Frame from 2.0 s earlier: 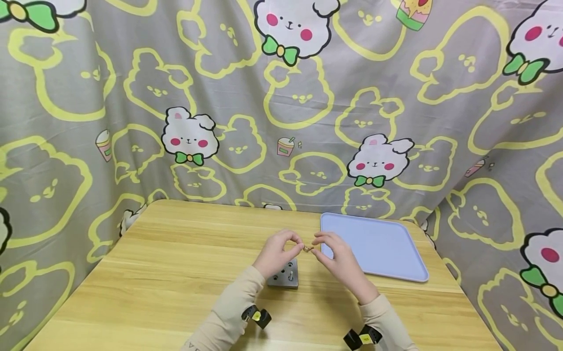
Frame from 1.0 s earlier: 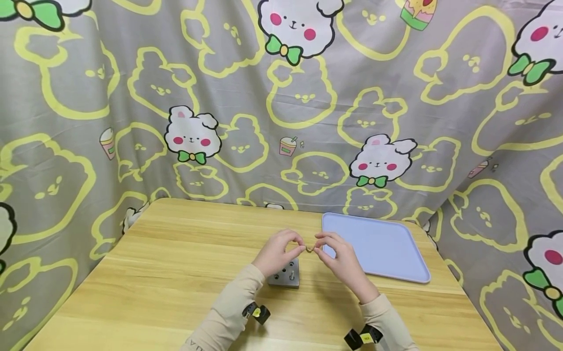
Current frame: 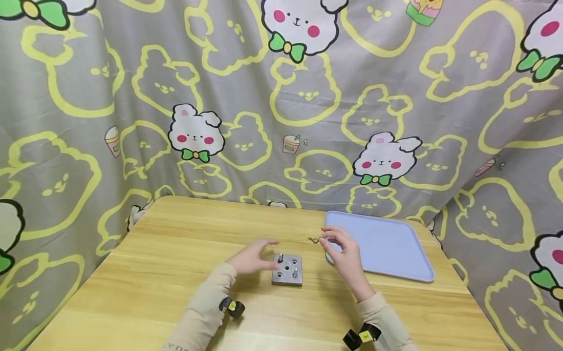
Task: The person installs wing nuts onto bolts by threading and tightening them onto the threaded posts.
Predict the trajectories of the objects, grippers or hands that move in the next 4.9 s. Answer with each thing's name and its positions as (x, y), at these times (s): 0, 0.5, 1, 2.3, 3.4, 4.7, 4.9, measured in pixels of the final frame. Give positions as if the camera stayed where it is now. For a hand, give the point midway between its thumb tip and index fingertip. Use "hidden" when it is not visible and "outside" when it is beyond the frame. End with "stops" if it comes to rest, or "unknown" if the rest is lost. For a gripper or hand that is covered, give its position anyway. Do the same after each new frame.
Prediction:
brass wing nut: (315, 240) (300, 262) (295, 267) (294, 269) (294, 269) (287, 309) (287, 309)
left hand: (279, 255) (279, 268) unknown
right hand: (321, 241) (307, 262) (300, 267) (301, 271) (298, 271) (297, 279) (296, 286)

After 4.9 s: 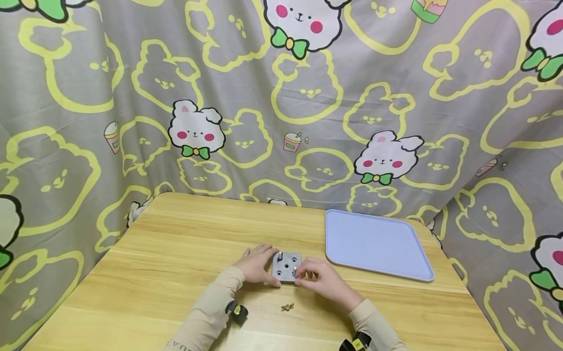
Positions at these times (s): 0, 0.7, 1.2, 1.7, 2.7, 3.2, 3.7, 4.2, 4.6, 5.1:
brass wing nut: (287, 307) (287, 307) (294, 286) (295, 271) stops
right hand: (296, 284) (292, 309) (296, 289) (300, 271) stops

